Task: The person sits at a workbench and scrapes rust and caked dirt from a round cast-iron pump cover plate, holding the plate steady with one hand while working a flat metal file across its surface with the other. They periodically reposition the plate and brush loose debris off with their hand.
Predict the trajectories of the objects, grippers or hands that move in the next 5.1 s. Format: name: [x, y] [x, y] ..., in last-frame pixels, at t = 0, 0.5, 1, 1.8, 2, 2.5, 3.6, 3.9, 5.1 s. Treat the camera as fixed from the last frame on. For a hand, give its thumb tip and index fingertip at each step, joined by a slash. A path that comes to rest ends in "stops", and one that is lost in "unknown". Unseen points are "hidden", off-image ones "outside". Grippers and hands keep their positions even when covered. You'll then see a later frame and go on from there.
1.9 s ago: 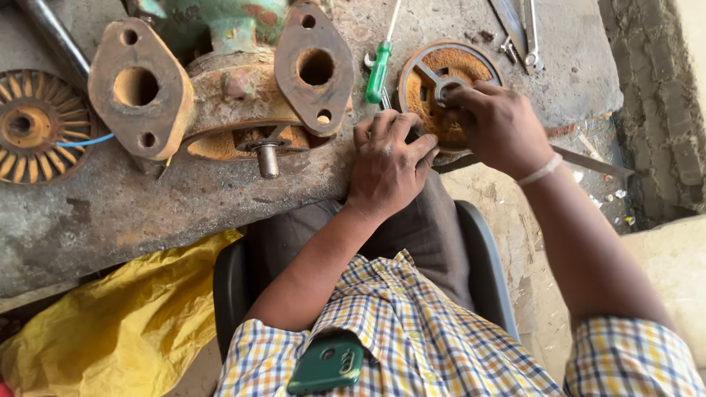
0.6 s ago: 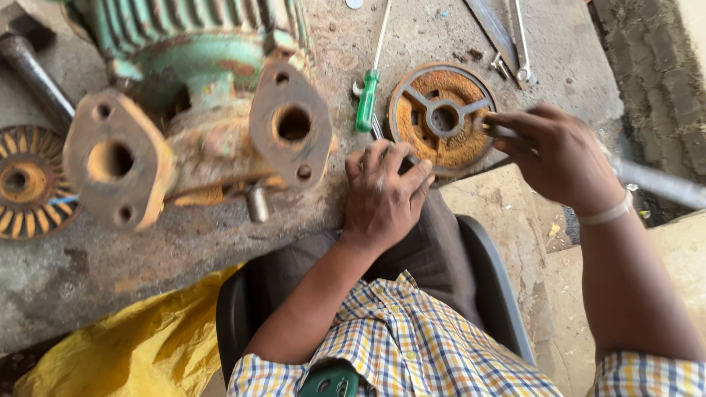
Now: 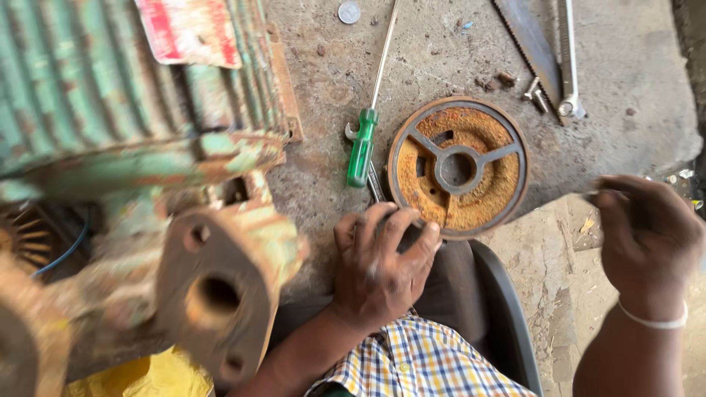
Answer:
long flat metal blade: [689, 234] [668, 249] [686, 79] [703, 78] [691, 89] [688, 131] [677, 139] [692, 129] [682, 138]
left hand: [434, 249]/[434, 227] [438, 236]/[439, 212] [441, 229]/[441, 207] stops
right hand: [599, 187]/[600, 181] [511, 192]/[520, 171] [491, 149]/[507, 134] [499, 141]/[521, 135] [486, 151]/[500, 145] [487, 144]/[508, 147] [486, 151]/[509, 154] [497, 146]/[516, 149] [495, 151]/[511, 149]

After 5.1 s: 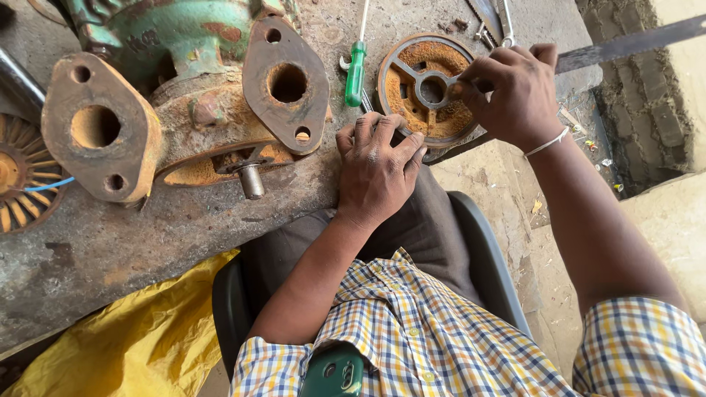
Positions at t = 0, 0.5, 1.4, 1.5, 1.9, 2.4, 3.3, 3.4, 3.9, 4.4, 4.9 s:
long flat metal blade: [585, 56] [578, 69] [572, 118] [568, 120] [566, 129] [567, 128] [610, 123] [597, 119] [592, 130] [595, 108] [588, 105]
right hand: [457, 90]/[468, 88] [441, 89]/[463, 96] [441, 98]/[458, 97] [439, 95]/[455, 94] [437, 96]/[449, 95] [438, 91]/[449, 93] [474, 82]/[487, 80] [467, 85]/[474, 81] [459, 93]/[467, 83] [449, 96]/[459, 88] [449, 93]/[454, 83]

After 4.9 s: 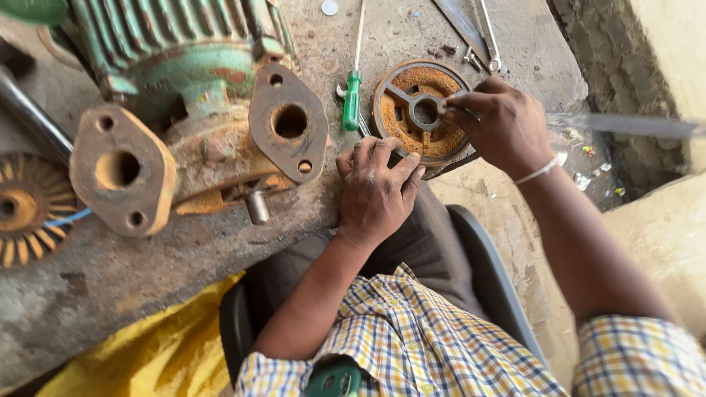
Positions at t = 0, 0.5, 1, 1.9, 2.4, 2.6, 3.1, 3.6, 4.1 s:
long flat metal blade: [574, 120] [581, 117] [593, 102] [585, 119] [577, 144] [566, 158] [576, 163] [577, 142] [575, 131]
right hand: [441, 113]/[446, 104] [442, 108]/[450, 99] [462, 77]/[464, 72] [460, 84]/[455, 85] [455, 100]/[446, 99] [466, 107]/[457, 103] [473, 115]/[471, 101] [452, 125]/[448, 114] [449, 116]/[451, 111]

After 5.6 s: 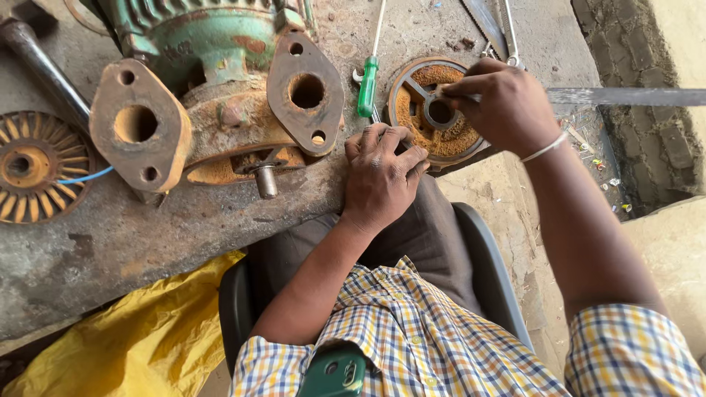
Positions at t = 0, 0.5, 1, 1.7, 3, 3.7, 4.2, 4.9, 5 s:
long flat metal blade: [576, 96] [571, 95] [581, 97] [575, 95] [566, 124] [565, 127] [572, 134] [570, 124] [564, 125]
right hand: [451, 101]/[447, 91] [449, 105]/[440, 100] [452, 102]/[450, 92] [448, 102]/[438, 101] [439, 102]/[442, 99] [437, 113]/[439, 105] [447, 103]/[446, 98] [441, 104]/[441, 97] [441, 101]/[437, 93]

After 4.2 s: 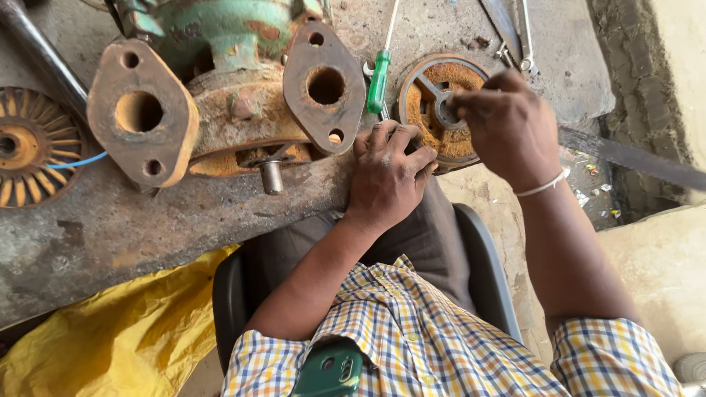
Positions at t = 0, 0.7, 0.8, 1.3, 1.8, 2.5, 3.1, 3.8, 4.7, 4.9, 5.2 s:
long flat metal blade: [582, 142] [581, 132] [575, 133] [578, 139] [578, 130] [564, 111] [563, 107] [574, 117] [558, 105] [561, 105] [543, 103]
left hand: [432, 168]/[431, 155] [433, 167]/[432, 153] [433, 168]/[432, 153] [432, 168]/[432, 153] [431, 166]/[431, 152] [431, 168]/[431, 153] [432, 169]/[431, 157] [433, 166]/[432, 153] [431, 165]/[432, 151] [432, 164]/[430, 149] [432, 161]/[414, 140]
right hand: [457, 103]/[456, 98] [450, 104]/[450, 96] [451, 100]/[447, 92] [447, 106]/[447, 98] [447, 105]/[444, 96] [429, 87]/[433, 83] [422, 82]/[431, 73] [441, 91]/[437, 83] [422, 98]/[414, 91] [441, 72]/[440, 58] [404, 100]/[402, 98]

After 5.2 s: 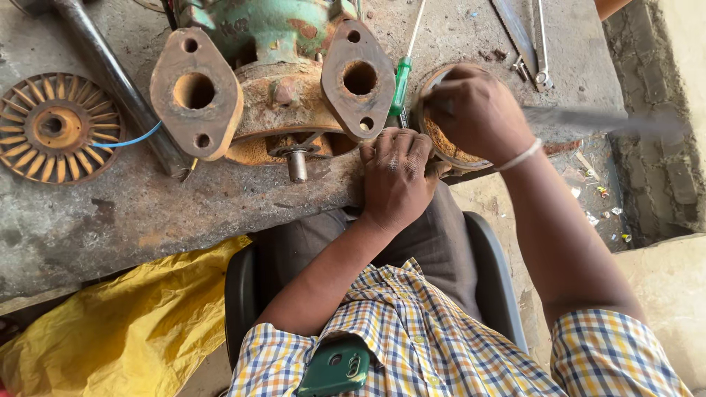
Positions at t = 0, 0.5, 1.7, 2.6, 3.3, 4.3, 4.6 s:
long flat metal blade: [557, 116] [567, 164] [576, 144] [569, 119] [632, 229] [607, 183] [617, 166]
round rusty pump cover plate: [469, 115] [469, 116] [472, 116] [470, 117] [468, 120] [463, 130] [465, 125]
left hand: [446, 167]/[430, 145] [446, 168]/[426, 161] [451, 163]/[433, 157] [449, 162]/[430, 153] [444, 175]/[423, 177] [439, 189]/[417, 187] [441, 182]/[422, 180]
right hand: [421, 107]/[419, 106] [432, 122]/[431, 114] [439, 98]/[444, 96] [441, 112]/[442, 111] [526, 174]/[524, 162] [509, 189]/[505, 173] [495, 179]/[484, 162]

